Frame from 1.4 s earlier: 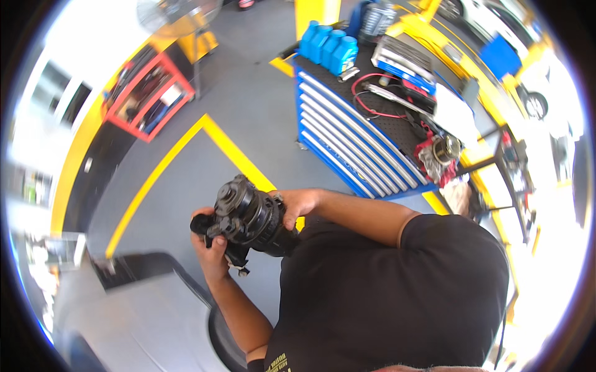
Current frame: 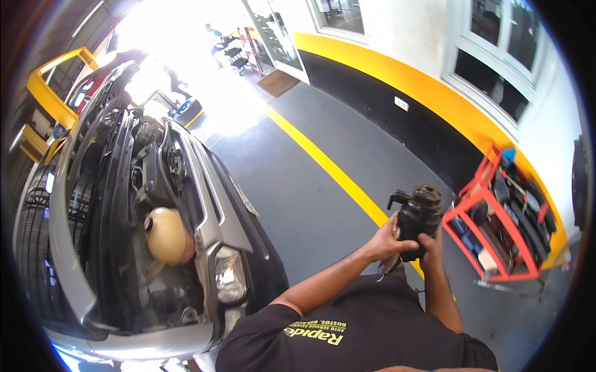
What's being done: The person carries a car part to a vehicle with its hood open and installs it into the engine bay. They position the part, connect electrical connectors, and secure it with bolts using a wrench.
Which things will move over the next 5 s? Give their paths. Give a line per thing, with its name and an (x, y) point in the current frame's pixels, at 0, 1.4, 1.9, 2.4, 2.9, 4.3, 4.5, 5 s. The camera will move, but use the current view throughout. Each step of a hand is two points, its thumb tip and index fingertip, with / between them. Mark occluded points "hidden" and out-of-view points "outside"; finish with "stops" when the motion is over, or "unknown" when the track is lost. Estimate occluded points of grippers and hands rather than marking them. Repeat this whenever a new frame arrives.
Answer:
black fuel filter assembly: (419, 216) (228, 51) (189, 68) (161, 80) (141, 104) (107, 141) (104, 148) (104, 158)
dirty beige and black rag bundle: hidden (237, 46) (196, 62) (160, 74) (143, 98) (105, 142) (104, 149) (103, 161)
left hand: (414, 244)/(407, 210) (226, 47)/(222, 49) (184, 65)/(186, 68) (161, 77)/(161, 81) (138, 104)/(139, 105) (109, 141)/(104, 142) (107, 148)/(102, 147) (107, 157)/(102, 157)
right hand: (420, 235)/(428, 207) (238, 44)/(233, 50) (195, 61)/(195, 65) (161, 74)/(159, 74) (142, 97)/(141, 100) (105, 141)/(104, 142) (103, 148)/(102, 150) (103, 160)/(102, 161)

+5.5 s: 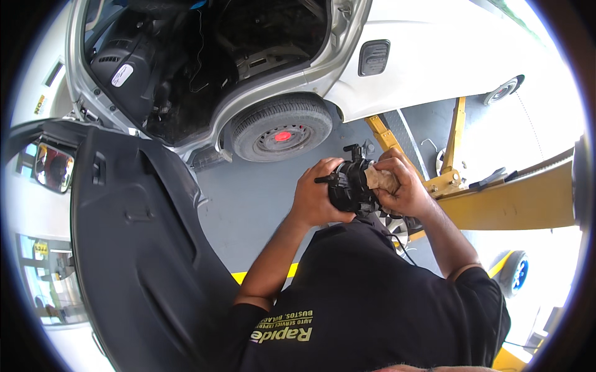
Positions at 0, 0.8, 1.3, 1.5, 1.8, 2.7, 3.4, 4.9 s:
black fuel filter assembly: (352, 186) (264, 52) (260, 47) (260, 44) (259, 39) (280, 18) (287, 19) (294, 24)
dirty beige and black rag bundle: (382, 180) (285, 74) (275, 72) (271, 68) (271, 58) (258, 77) (251, 67) (251, 67)
left hand: (351, 209)/(343, 161) (259, 60)/(264, 37) (250, 46)/(259, 35) (251, 42)/(260, 32) (252, 38)/(254, 23) (272, 11)/(268, 5) (289, 15)/(284, 7) (282, 20)/(286, 19)
right hand: (381, 188)/(379, 165) (270, 72)/(273, 56) (259, 67)/(283, 49) (259, 63)/(281, 48) (256, 58)/(278, 41) (236, 71)/(244, 61) (296, 48)/(301, 42) (288, 27)/(313, 19)

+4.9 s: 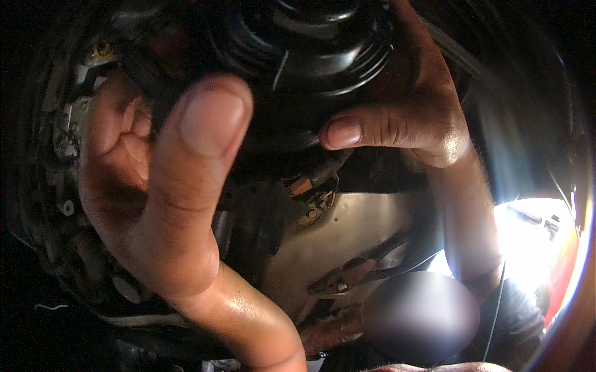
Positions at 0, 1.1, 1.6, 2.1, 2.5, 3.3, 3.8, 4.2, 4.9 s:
black fuel filter assembly: (284, 65) (306, 76) (307, 77) (314, 82) (321, 92) (310, 112) (305, 124) (313, 142) (322, 148)
left hand: (135, 117)/(135, 74) (219, 112)/(220, 90) (160, 132)/(195, 91) (162, 103)/(166, 84) (118, 125)/(127, 94) (147, 135)/(151, 106) (209, 131)/(200, 120) (247, 154)/(236, 142) (278, 164)/(264, 155)
right hand: (311, 146)/outside (319, 122)/(346, 15) (322, 116)/(345, 21) (328, 109)/(349, 27) (331, 116)/(351, 36) (324, 134)/(342, 53) (319, 151)/(333, 72) (324, 175)/(336, 86) (345, 175)/(350, 109)

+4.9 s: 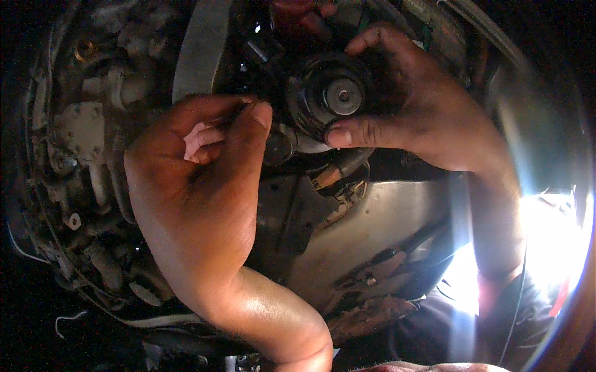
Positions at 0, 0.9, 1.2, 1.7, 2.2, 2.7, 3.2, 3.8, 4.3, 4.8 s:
black fuel filter assembly: (321, 100) (315, 76) (322, 78) (312, 75) (303, 70) (312, 83) (323, 107) (352, 119) (350, 126) (345, 130)
left hand: (262, 117)/(248, 108) (280, 93)/(259, 89) (276, 90)/(259, 89) (265, 97)/(246, 84) (249, 87)/(228, 77) (237, 113)/(228, 90) (224, 136)/(210, 107) (198, 157)/(181, 104) (229, 169)/(229, 89) (201, 150)/(185, 114)
right hand: (352, 136)/(355, 60) (373, 14)/outside outside (375, 57)/(353, 23) (331, 107)/(307, 24) (333, 120)/(313, 39) (338, 143)/(318, 64) (347, 158)/(335, 80) (349, 161)/(338, 82) (353, 162)/(344, 83)

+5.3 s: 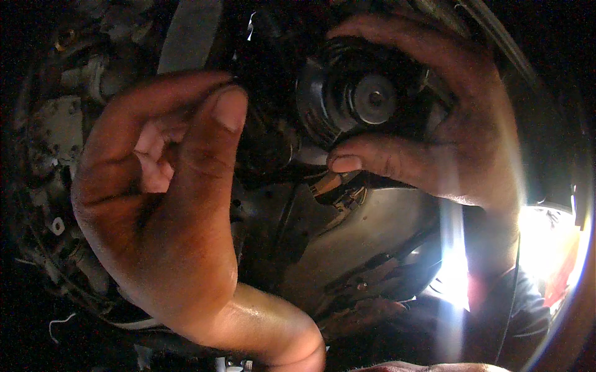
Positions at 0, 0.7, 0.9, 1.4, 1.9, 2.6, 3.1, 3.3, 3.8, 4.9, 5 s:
black fuel filter assembly: (340, 104) (314, 79) (308, 78) (273, 48) stops
left hand: (204, 105)/(178, 91) (235, 82)/(225, 70) (225, 85)/(214, 73) (166, 1)/(161, 9) (156, 10)/(148, 16) (152, 14)/outside (157, 2)/outside outside outside outside outside/(204, 1)
right hand: (350, 145)/(349, 46) (332, 119)/(330, 34) (327, 115)/(325, 36) outside outside outside outside outside outside (243, 8)/outside (252, 16)/outside

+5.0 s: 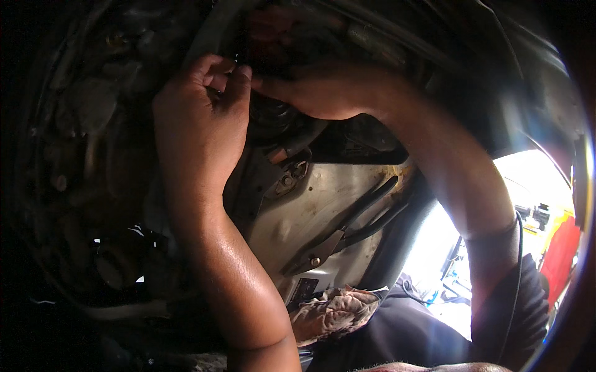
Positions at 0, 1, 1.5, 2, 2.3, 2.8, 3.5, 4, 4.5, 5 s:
left hand: (244, 69)/(232, 70) (248, 69)/(233, 69) (243, 59)/(227, 58) (250, 58)/(234, 60) (250, 59)/(233, 58) (251, 62)/(232, 52) (281, 88)/(255, 60) (291, 103)/(267, 70) (288, 110)/(266, 80) (292, 100)/(275, 64)
right hand: (259, 84)/(264, 56) (307, 148)/(343, 121) (306, 133)/(312, 125) (319, 130)/(321, 122) (334, 134)/(329, 122) (325, 139)/(308, 114) (330, 133)/(318, 109) (323, 131)/(316, 108) (328, 135)/(318, 113) (325, 134)/(320, 113)

